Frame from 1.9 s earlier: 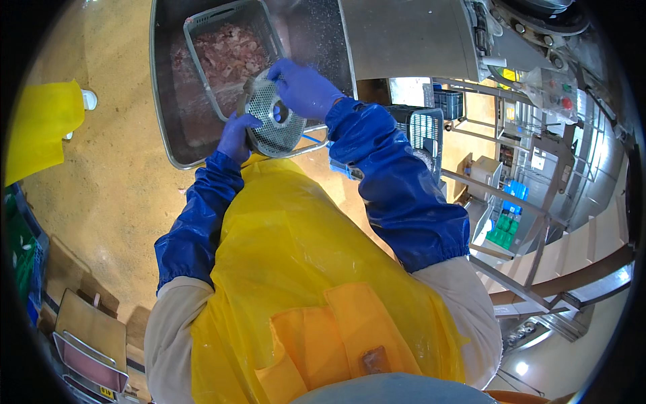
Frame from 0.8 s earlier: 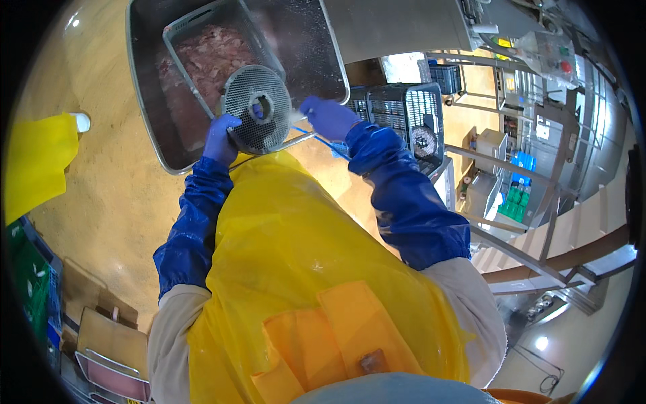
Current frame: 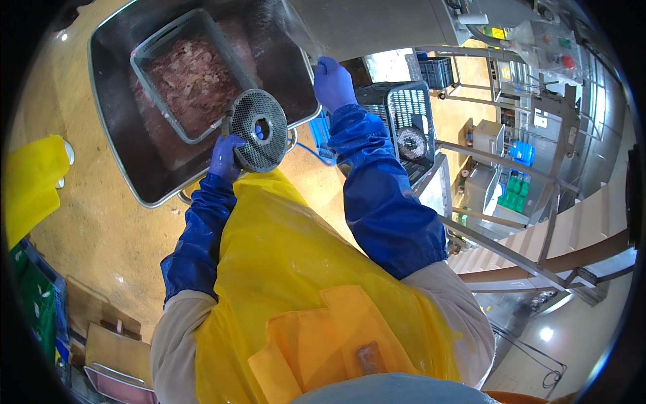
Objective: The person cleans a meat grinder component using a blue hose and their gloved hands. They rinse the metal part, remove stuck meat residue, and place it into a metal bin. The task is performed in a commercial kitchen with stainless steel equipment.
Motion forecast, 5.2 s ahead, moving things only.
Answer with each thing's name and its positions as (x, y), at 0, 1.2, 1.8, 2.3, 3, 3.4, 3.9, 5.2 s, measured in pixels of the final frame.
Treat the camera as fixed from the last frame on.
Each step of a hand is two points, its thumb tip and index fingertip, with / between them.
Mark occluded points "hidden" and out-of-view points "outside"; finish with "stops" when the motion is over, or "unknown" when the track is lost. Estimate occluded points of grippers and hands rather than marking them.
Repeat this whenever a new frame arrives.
round perforated metal grinder plate: (256, 130) (298, 103) (305, 105) (308, 104) (308, 104) (300, 103) stops
blue water hose: (311, 151) (358, 102) (363, 118) (353, 122) (351, 121) (347, 120) (350, 115) (350, 110)
left hand: (239, 138)/(241, 133) (272, 105)/(275, 104) (279, 92)/(283, 95) (276, 88)/(287, 98) (292, 83)/(293, 86) (274, 96)/(275, 96) (275, 83)/(279, 88) (269, 83)/(278, 90)
right hand: (321, 67)/(322, 65) (351, 127)/(346, 122) (350, 132)/(346, 128) (335, 136)/(333, 135) (334, 135)/(332, 131) (337, 135)/(335, 135) (336, 135)/(335, 133) (334, 130)/(332, 129)

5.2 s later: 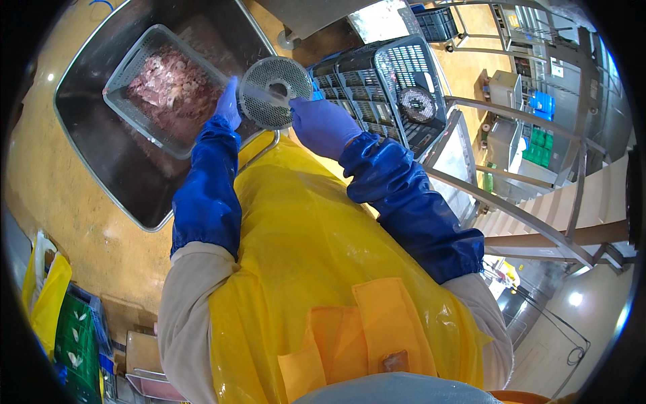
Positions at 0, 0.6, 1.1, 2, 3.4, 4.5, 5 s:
left hand: (236, 79)/(249, 83) (251, 76)/(253, 78) (238, 85)/(253, 88) (256, 67)/(265, 72) (244, 93)/(253, 94) (247, 80)/(258, 87) (253, 81)/(257, 80)
right hand: (299, 122)/(299, 120) (301, 127)/(302, 123) (303, 130)/(305, 127) (315, 115)/(319, 116) (298, 132)/(299, 130) (304, 129)/(304, 127) (305, 119)/(307, 118)

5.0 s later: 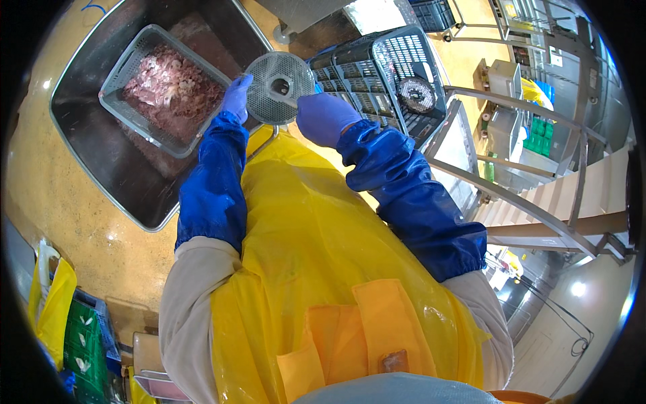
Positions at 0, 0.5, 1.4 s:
blue water hose: (317, 89) (317, 84) (319, 103)
left hand: (249, 76)/(253, 75) (230, 77)/(238, 74) (249, 83)/(259, 96)
right hand: (303, 112)/(305, 111) (301, 110)/(302, 106) (311, 131)/(314, 128)

